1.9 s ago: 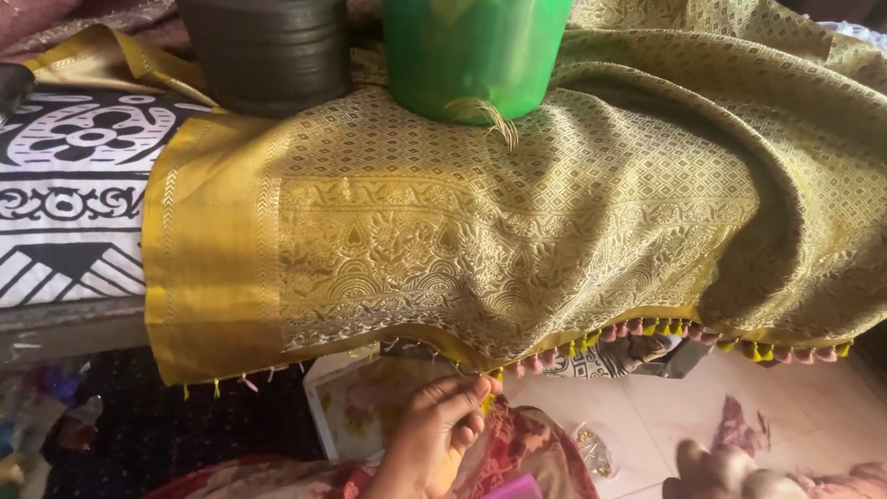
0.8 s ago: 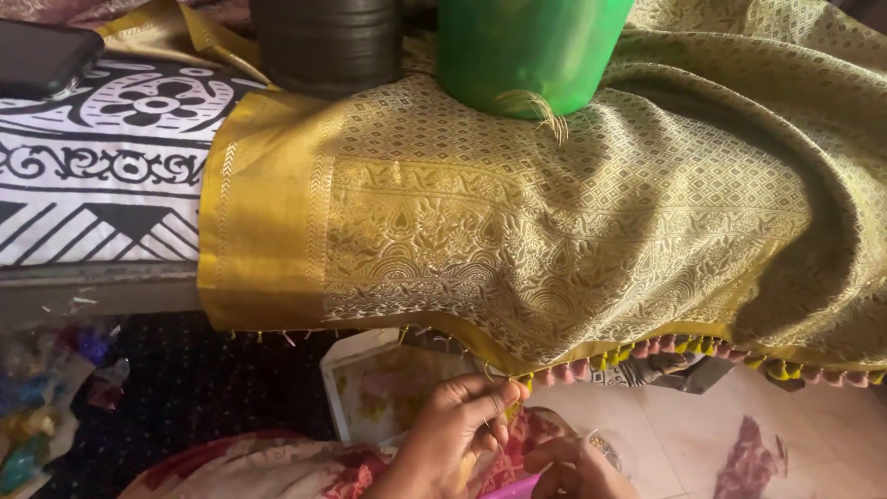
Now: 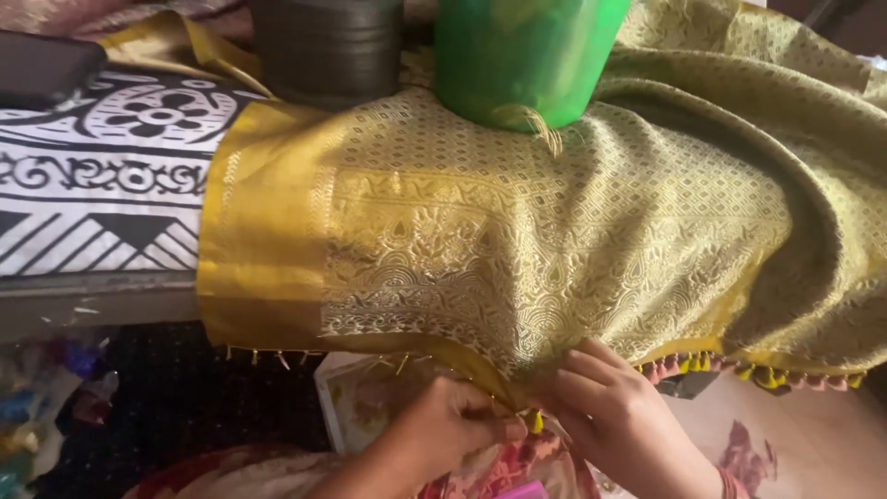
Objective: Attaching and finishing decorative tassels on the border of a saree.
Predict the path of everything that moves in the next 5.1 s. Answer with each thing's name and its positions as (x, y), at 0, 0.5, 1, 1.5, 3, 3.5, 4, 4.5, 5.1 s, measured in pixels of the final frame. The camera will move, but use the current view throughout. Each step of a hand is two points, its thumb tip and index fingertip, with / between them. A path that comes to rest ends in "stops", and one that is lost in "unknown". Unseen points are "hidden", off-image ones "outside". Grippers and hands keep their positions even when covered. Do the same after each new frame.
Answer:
left hand: (517, 432)/(517, 428) (485, 398)/(488, 387) (496, 409)/(498, 405) (492, 411)/(492, 403) (483, 413)/(477, 407) (497, 407)/(494, 401) (503, 418)/(489, 405) (507, 412)/(491, 415) (488, 379)/(497, 385)
right hand: (546, 410)/(537, 392) (490, 370)/(469, 358) (529, 389)/(518, 373) (548, 456)/(529, 443) (504, 398)/(477, 383) (529, 383)/(530, 363) (517, 403)/(511, 405) stops

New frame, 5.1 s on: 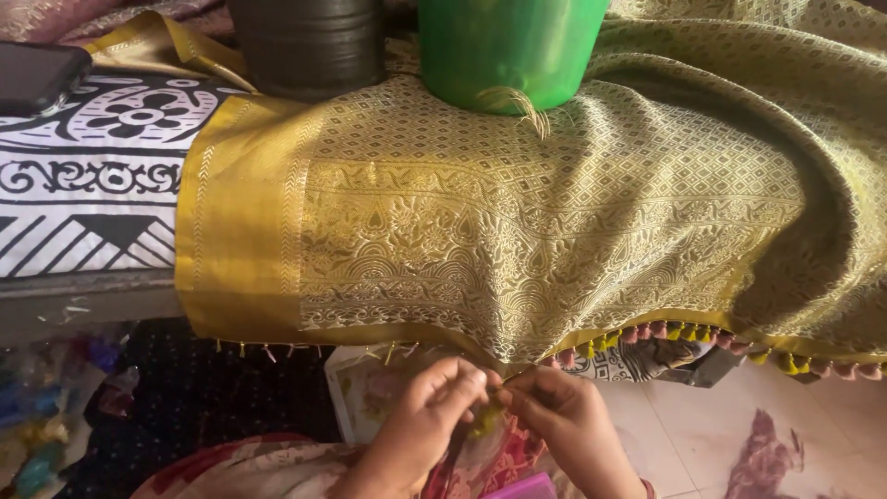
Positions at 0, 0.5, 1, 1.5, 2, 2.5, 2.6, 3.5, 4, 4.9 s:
gold brocade saree: (534, 215) (529, 215) (527, 214) (524, 212) (526, 214) (526, 219) (524, 220) (526, 215) (520, 215) (515, 215)
left hand: (473, 376)/(485, 382) (482, 390)/(486, 374) (480, 383)/(476, 376) (480, 391)/(477, 393) (475, 406)/(473, 408) (504, 423)/(505, 416) (501, 426)/(503, 422) (496, 419)/(495, 413) (500, 430)/(499, 424) (476, 387)/(479, 372)
right hand: (504, 397)/(504, 400) (506, 403)/(505, 399) (503, 398)/(503, 391) (505, 391)/(508, 374) (528, 402)/(520, 384) (526, 438)/(513, 418) (526, 425)/(515, 411) (517, 417)/(510, 395) (526, 376)/(524, 362) (520, 400)/(518, 390)

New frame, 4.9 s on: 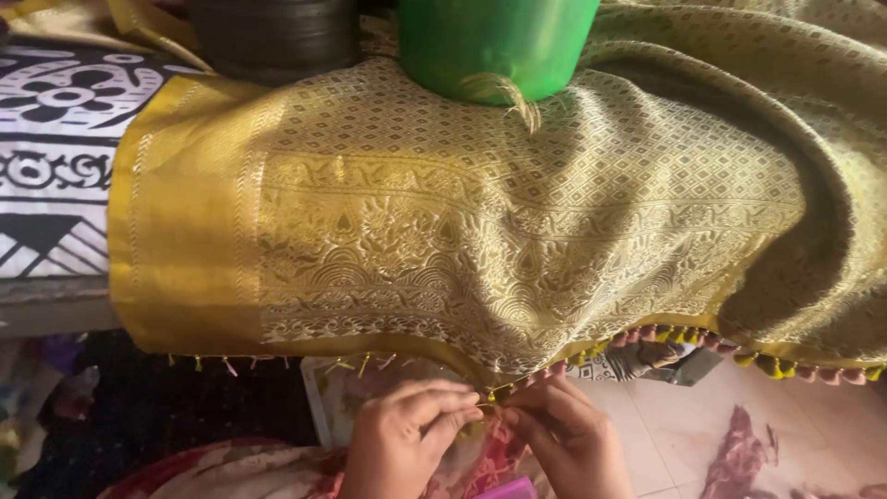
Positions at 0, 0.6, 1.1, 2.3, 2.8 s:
left hand: (467, 410)/(470, 395) (472, 389)/(461, 392) (495, 419)/(495, 408) (490, 419)/(486, 407) (495, 430)/(488, 419)
right hand: (512, 419)/(510, 409) (530, 422)/(506, 403) (521, 429)/(512, 413) (520, 425)/(512, 403) (511, 443)/(516, 420)

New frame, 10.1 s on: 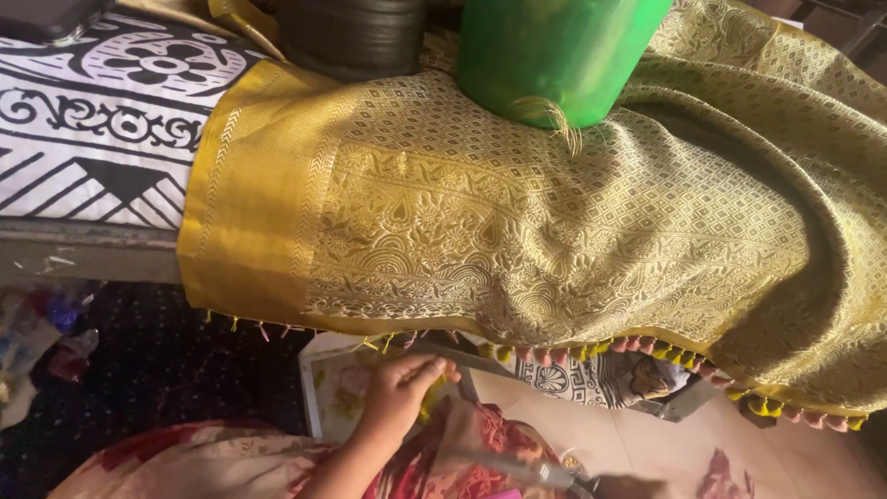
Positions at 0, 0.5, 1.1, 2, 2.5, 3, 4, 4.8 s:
pink comb: (504, 495) (504, 495) (504, 495) (504, 495) outside outside (590, 466) (590, 483)
yellow-green silk thread bundle: (431, 399) (442, 420) (480, 378) (507, 464) (554, 447) (588, 435) (516, 474) (486, 475)
left hand: (440, 363)/(452, 368) (454, 370)/(476, 383) (340, 382)/(324, 360) (431, 455)/(438, 422) (503, 430)/(507, 420) (538, 445)/(538, 435) (460, 497)/outside (419, 475)/(421, 476)

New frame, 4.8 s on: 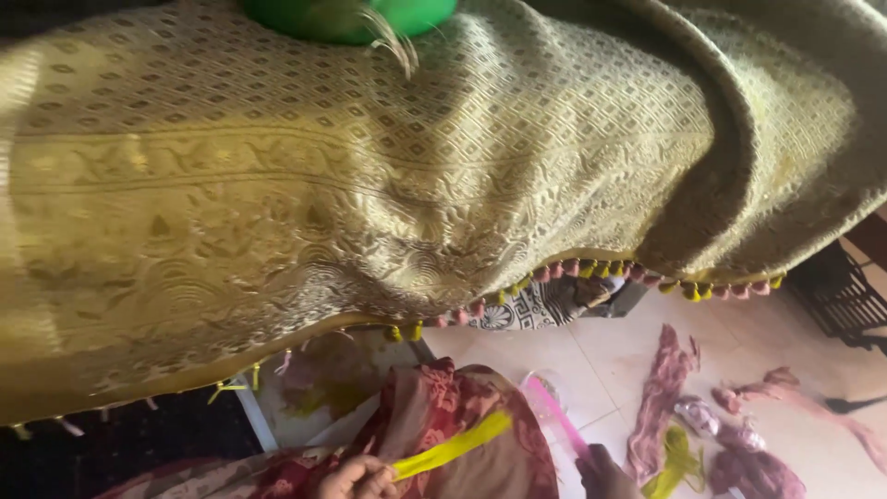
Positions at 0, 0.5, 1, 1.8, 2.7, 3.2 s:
yellow-green silk thread bundle: (450, 446) (329, 388) (501, 424) (564, 399) hidden hidden
left hand: (381, 472)/(385, 471) (405, 465)/(402, 459) (375, 461)/(374, 450) (368, 325)/(395, 339) (386, 382)/(386, 385) (397, 414)/(404, 394)

